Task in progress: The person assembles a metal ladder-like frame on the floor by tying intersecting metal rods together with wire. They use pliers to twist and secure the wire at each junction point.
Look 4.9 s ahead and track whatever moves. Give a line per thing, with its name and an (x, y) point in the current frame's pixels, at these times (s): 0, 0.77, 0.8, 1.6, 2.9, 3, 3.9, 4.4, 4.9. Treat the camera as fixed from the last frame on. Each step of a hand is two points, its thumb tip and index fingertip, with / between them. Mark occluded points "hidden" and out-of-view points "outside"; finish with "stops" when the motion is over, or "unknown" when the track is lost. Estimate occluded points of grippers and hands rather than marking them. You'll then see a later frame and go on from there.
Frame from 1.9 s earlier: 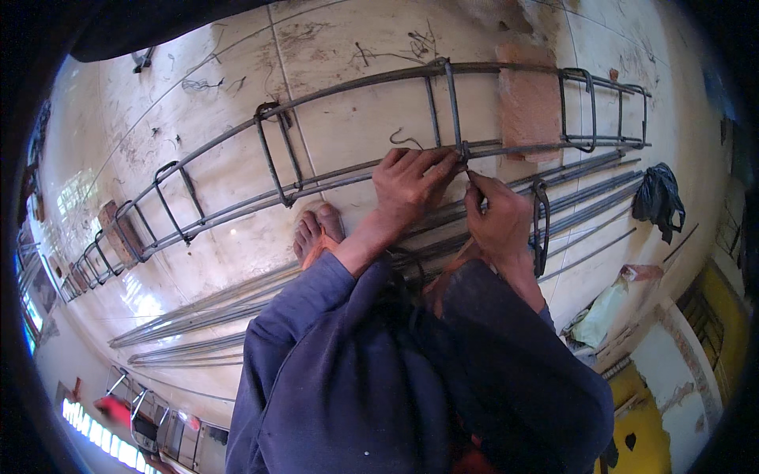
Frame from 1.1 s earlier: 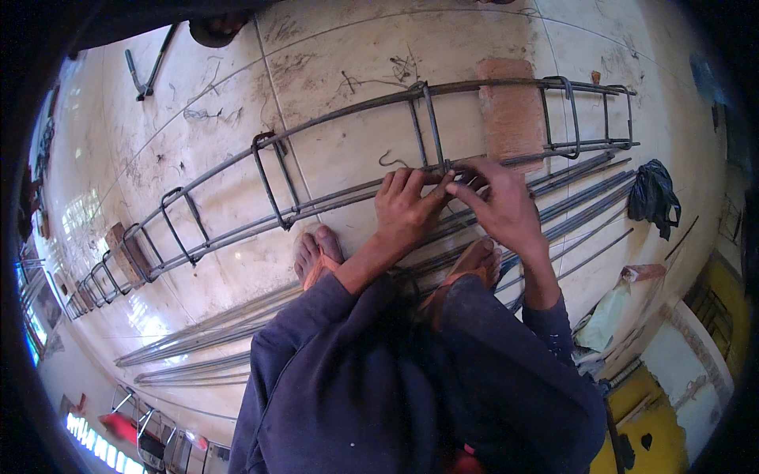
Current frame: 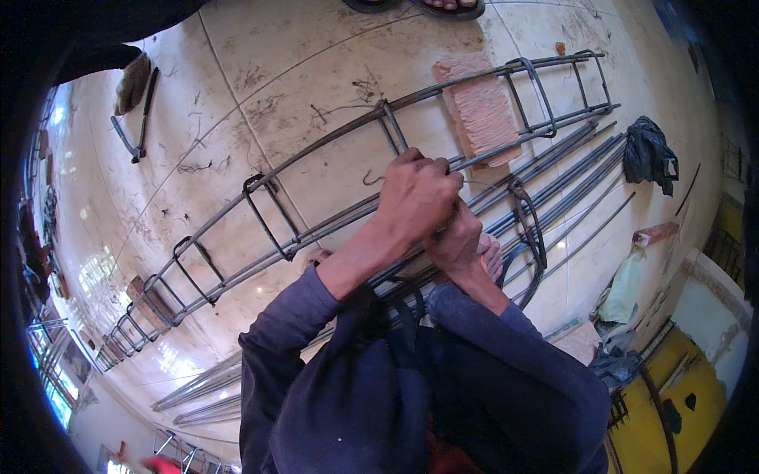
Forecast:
long-handled steel pincer pliers: (528, 218) (528, 218) (528, 218) (528, 215) (455, 220) (456, 220) (474, 217) (457, 230) (475, 230)
thin piece of tie wire: (467, 182) (432, 204) (435, 203) (432, 204) (432, 191) (433, 191) (438, 192) stops
left hand: (450, 196)/(449, 188) (413, 223)/(421, 220) (416, 224)/(425, 220) (429, 220)/(430, 203) (444, 234)/(442, 213) (445, 232)/(443, 212) (452, 231)/(443, 219) (466, 196)/(493, 206) (481, 195)/(489, 201)
right hand: (428, 210)/(435, 207) (446, 198)/(435, 210) (449, 200)/(437, 213) (524, 238)/(522, 227) (483, 254)/(477, 210) (479, 256)/(477, 214) (493, 236)/(482, 226) (480, 257)/(470, 264) (497, 278)/(512, 242)

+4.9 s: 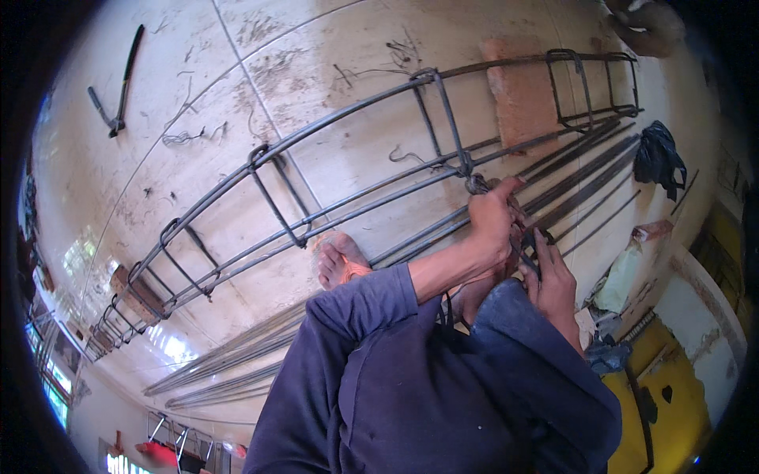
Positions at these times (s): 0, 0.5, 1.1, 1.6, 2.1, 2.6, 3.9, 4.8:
thin piece of tie wire: (467, 174) (478, 169) (474, 168) (475, 170) (473, 172) (478, 160) (478, 167) (481, 167)
left hand: (515, 181)/(521, 188) (520, 177)/(516, 187) (520, 179)/(515, 187) (512, 181)/(513, 194) (516, 180)/(510, 189) (524, 191)/(512, 200) stops
right hand: (521, 267)/(539, 232) (523, 250)/(532, 222) (518, 246)/(511, 223) (526, 248)/(501, 274) (515, 261)/(528, 233) (507, 255)/(508, 228) (531, 245)/(503, 271) (523, 263)/(512, 257)

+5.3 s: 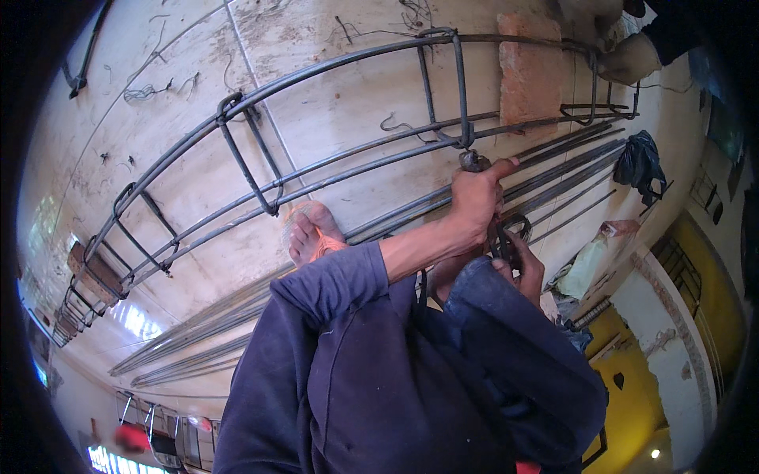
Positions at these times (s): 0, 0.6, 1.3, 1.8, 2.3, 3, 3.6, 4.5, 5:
long-handled steel pincer pliers: (491, 209) (488, 203) (486, 203) (484, 196) (480, 202) (483, 200) (486, 194) stops
left hand: (506, 165)/(511, 167) (514, 167)/(504, 174) (499, 163)/(492, 178) (505, 165)/(495, 181) (502, 164)/(492, 180) (504, 158)/(487, 187) (495, 157)/(482, 161) (501, 168)/(495, 172) (504, 152)/(493, 166)
right hand: (494, 257)/(505, 229) (495, 250)/(494, 229) (495, 252)/(500, 224) (499, 240)/(494, 216) (476, 257)/(480, 225) (484, 250)/(488, 225) (498, 219)/(483, 228) (491, 249)/(491, 232) (464, 264)/(466, 229)

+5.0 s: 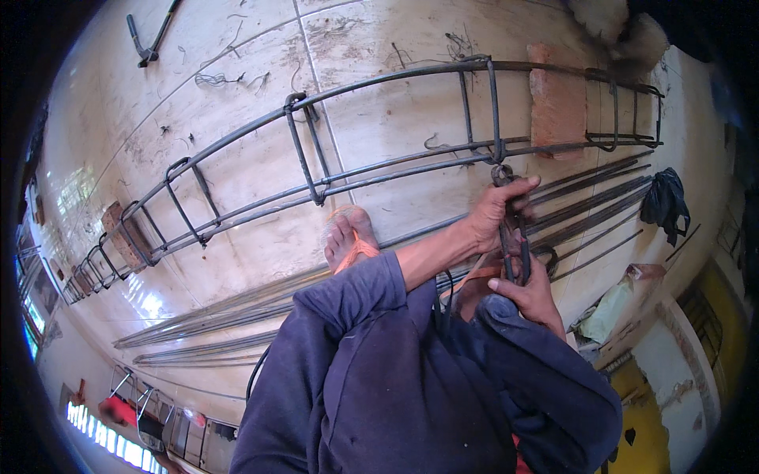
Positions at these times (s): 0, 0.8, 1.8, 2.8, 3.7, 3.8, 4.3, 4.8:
left hand: (535, 177)/(524, 190) (541, 192)/(527, 207) (535, 195)/(522, 205) (535, 204)/(514, 198) (533, 184)/(520, 199) (536, 182)/(524, 193) (534, 176)/(527, 197) (534, 179)/(524, 200)
right hand: (491, 284)/(496, 252) (536, 254)/(510, 272) (512, 263)/(508, 250) (526, 257)/(523, 238) (512, 260)/(517, 238) (528, 262)/(499, 267) (524, 264)/(522, 240) (517, 257)/(488, 271)

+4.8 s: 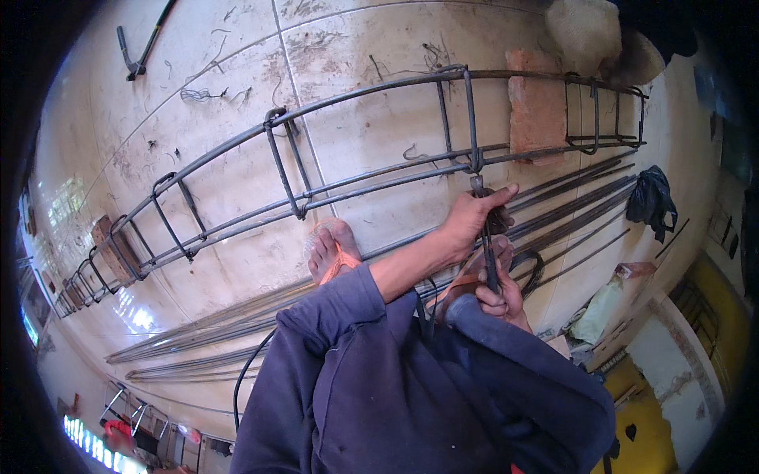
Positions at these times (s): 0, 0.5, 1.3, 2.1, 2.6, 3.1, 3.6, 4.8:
left hand: (513, 186)/(505, 208) (511, 185)/(498, 201) (517, 194)/(494, 211) (518, 209)/(490, 204) (492, 208)/(476, 207) (464, 196)/(462, 193) (466, 200)/(464, 198) (515, 187)/(504, 209)
right hand: (501, 264)/(473, 280) (496, 264)/(477, 260) (495, 256)/(481, 270) (516, 268)/(506, 253) (518, 265)/(516, 243) (502, 277)/(502, 247) (499, 276)/(501, 245) (485, 269)/(512, 243)

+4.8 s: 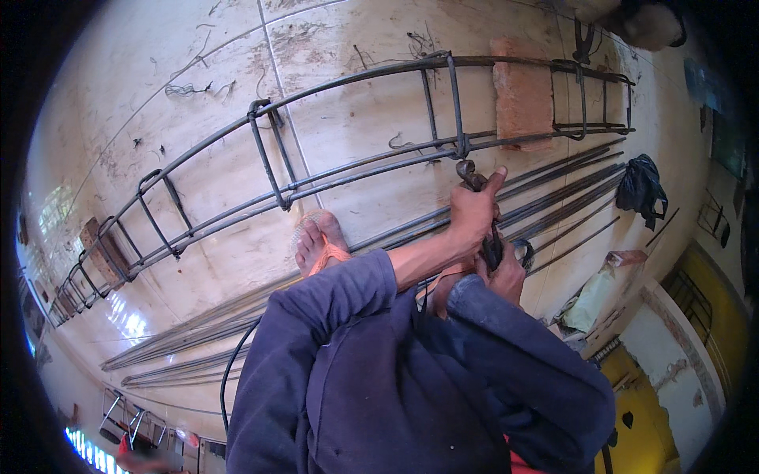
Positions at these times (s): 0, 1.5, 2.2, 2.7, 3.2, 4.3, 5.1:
long-handled steel pincer pliers: (485, 211) (484, 212) (483, 210) (484, 211) (481, 212) (461, 211) (445, 215)
left hand: (504, 173)/(493, 195) (502, 173)/(493, 191) (507, 180)/(488, 199) (510, 184)/(490, 202) (503, 180)/(487, 203) (484, 185)/(471, 197) (478, 212)/(442, 181)
right hand: (475, 256)/(502, 229) (499, 256)/(487, 240) (496, 249)/(486, 240) (495, 249)/(483, 238) (503, 247)/(491, 233) (479, 256)/(470, 241) (457, 277)/(463, 243)

